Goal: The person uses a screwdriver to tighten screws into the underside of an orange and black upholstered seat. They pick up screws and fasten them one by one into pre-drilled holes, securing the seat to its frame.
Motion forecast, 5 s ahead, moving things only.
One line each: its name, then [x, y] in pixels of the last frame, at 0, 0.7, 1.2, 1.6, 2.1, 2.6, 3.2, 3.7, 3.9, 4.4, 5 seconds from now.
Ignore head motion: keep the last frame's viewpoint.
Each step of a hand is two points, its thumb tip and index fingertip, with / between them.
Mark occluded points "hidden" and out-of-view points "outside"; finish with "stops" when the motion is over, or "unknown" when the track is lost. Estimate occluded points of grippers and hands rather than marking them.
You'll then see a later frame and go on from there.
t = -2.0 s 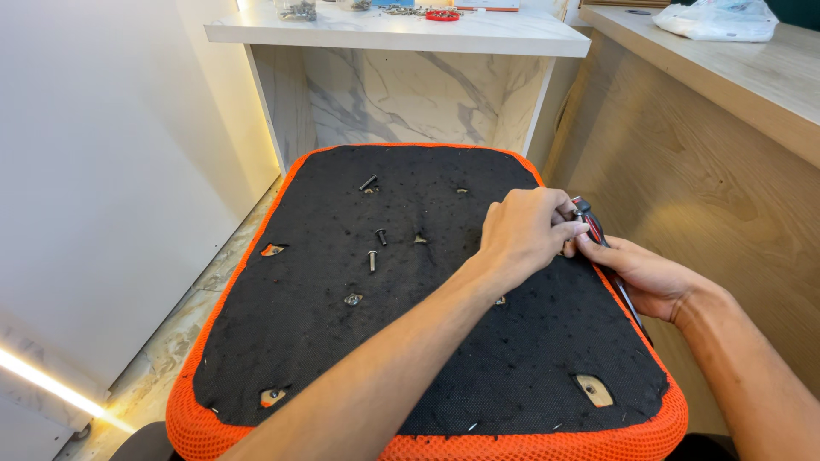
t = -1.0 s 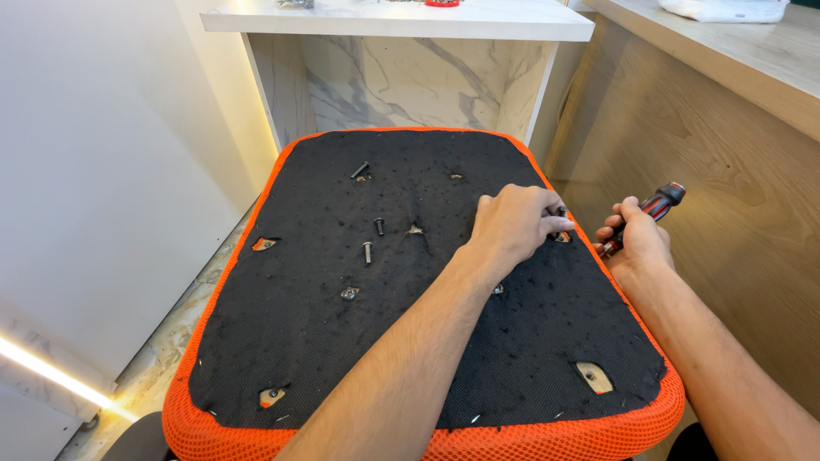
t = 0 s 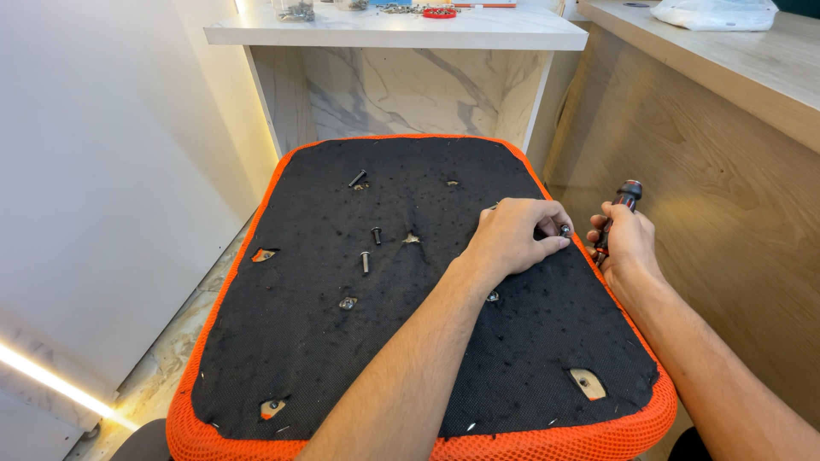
red and black screwdriver: [609, 237] [618, 222] [639, 205] [641, 135] [616, 150] [616, 149] [607, 152] [597, 156] [603, 157] [606, 161] [577, 164]
left hand: [565, 244]/[563, 231] [562, 243]/[557, 230] [562, 245]/[556, 233] [566, 248]/[559, 234] [572, 248]/[564, 232] [568, 247]/[562, 230] [557, 249]/[560, 233] [551, 244]/[559, 231] [543, 236]/[548, 225] [545, 241]/[552, 232] [553, 249]/[551, 238]
right hand: [610, 207]/[607, 211] [614, 198]/[617, 198] [637, 171]/[649, 162] [636, 122]/[735, 64] [602, 139]/[673, 69] [606, 135]/[674, 67] [593, 147]/[646, 63] [589, 156]/[623, 75] [589, 153]/[635, 77] [602, 154]/[635, 79] [561, 167]/[591, 88]

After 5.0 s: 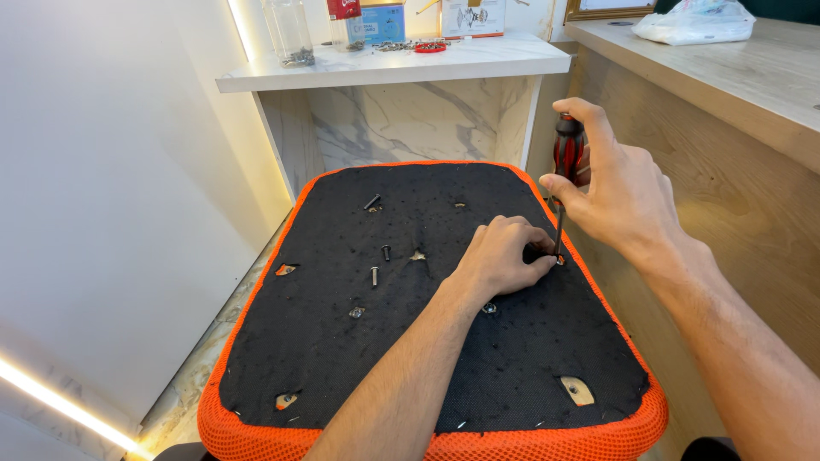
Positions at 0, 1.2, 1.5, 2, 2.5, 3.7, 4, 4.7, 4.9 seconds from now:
red and black screwdriver: [564, 182] [594, 181] [587, 179] [588, 179] [598, 181] [573, 182] [589, 178] [585, 177] [594, 179]
left hand: [551, 264]/[549, 253] [540, 259]/[518, 230] stops
right hand: [549, 186]/[569, 113] [577, 180]/[619, 100] [573, 175]/[605, 96] [579, 181]/[606, 101] [583, 184]/[630, 105] [565, 189]/[590, 103] [578, 178]/[607, 93] [572, 179]/[608, 95] [590, 188]/[623, 98]

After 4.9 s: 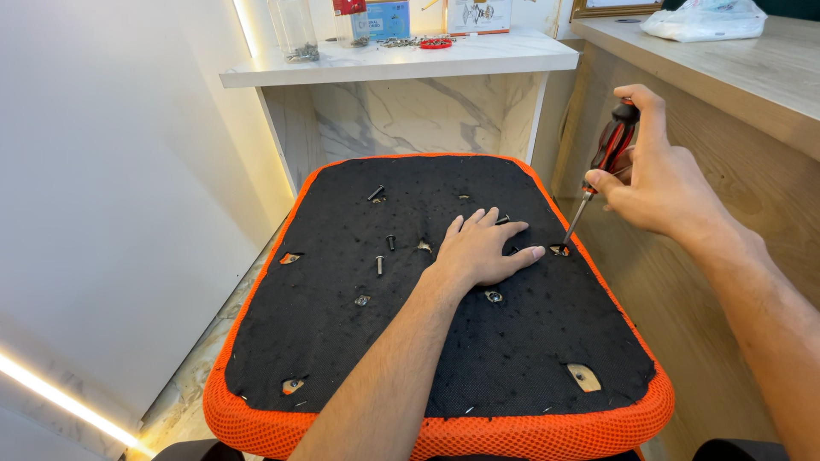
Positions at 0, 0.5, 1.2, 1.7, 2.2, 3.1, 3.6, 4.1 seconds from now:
red and black screwdriver: [598, 173] [582, 170] [587, 169] [605, 170] [651, 229] [572, 183] [673, 96] [587, 179]
left hand: [542, 256]/[522, 226] [541, 254]/[522, 225] [539, 253]/[520, 225] [545, 257]/[535, 235] [573, 277]/[551, 249] [574, 296]/[509, 213] [573, 295]/[510, 218] [572, 293]/[517, 218]
right hand: [594, 182]/[628, 92] [574, 176]/[604, 101] [577, 172]/[608, 95] [602, 150]/[646, 99] [664, 222]/[682, 216] [565, 198]/[567, 187] [615, 131]/[631, 119] [566, 193]/[574, 195]

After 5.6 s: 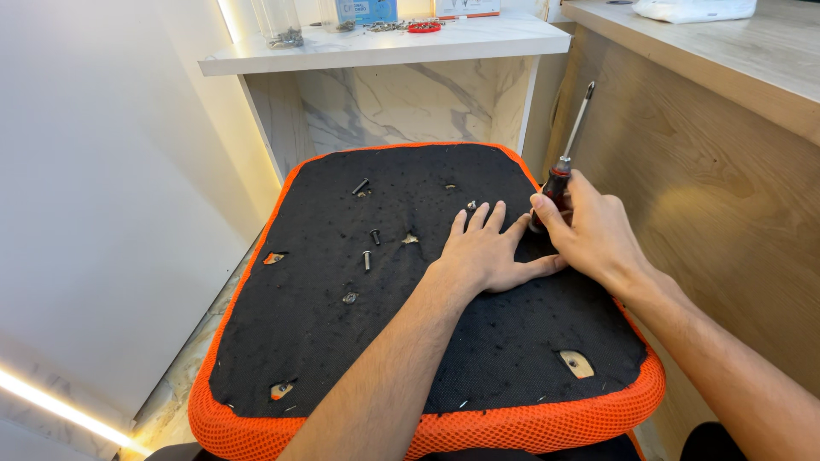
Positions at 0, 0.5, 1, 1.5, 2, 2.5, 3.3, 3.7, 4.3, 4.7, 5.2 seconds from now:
red and black screwdriver: [562, 168] [593, 156] [617, 144] [573, 164] [681, 93] [592, 165] [591, 165] [574, 197] [610, 160] [599, 162] [583, 158]
left hand: [562, 267]/[523, 212] [559, 267]/[502, 200] [558, 262]/[513, 212] [559, 264]/[497, 194] [556, 257]/[511, 211] [563, 273]/[509, 195] [555, 256]/[544, 237] stops
right hand: [539, 199]/[555, 195] [551, 173]/[573, 150] [574, 162]/[592, 144] [551, 191]/[560, 184] [639, 104]/[654, 86] [565, 194]/[573, 182] [572, 193]/[568, 188] [590, 184]/[610, 156] [616, 95]/[652, 63] [591, 153]/[622, 91] [580, 135]/[615, 85]

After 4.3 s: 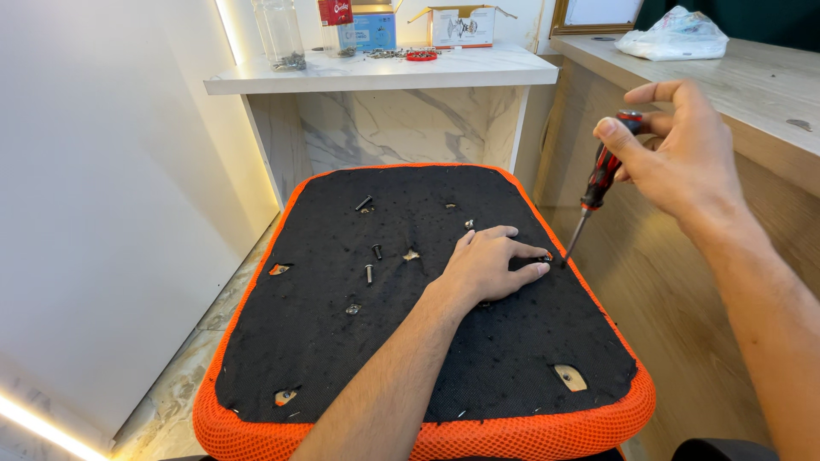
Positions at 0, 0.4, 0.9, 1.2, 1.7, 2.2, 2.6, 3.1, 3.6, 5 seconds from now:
red and black screwdriver: [598, 186] [589, 187] [574, 182] [580, 187] [588, 184] [586, 186] [585, 183] [584, 185] [575, 182] [579, 180]
right hand: [603, 127]/[635, 99] [581, 178]/[609, 123] [571, 161]/[602, 118] [577, 165]/[607, 128] [581, 164]/[614, 122] [577, 164]/[612, 122] [576, 161]/[613, 119] [584, 166]/[617, 115] [571, 164]/[603, 104] [561, 182]/[608, 113]

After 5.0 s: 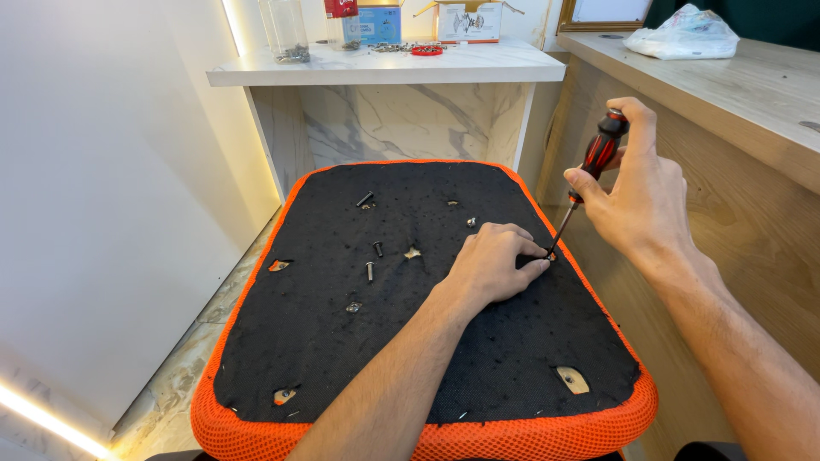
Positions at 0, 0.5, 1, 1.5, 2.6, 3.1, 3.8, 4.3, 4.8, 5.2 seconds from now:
red and black screwdriver: [587, 177] [593, 179] [595, 178] [593, 173] [568, 184] [576, 183] [573, 183] [566, 182] [574, 182] [573, 183]
right hand: [568, 178]/[618, 107] [578, 173]/[633, 104] [586, 168]/[632, 106] [582, 163]/[625, 98] [562, 180]/[590, 111] [567, 176]/[601, 105] [564, 187]/[599, 106] [554, 184]/[582, 96] [566, 189]/[601, 102] [556, 185]/[598, 106]

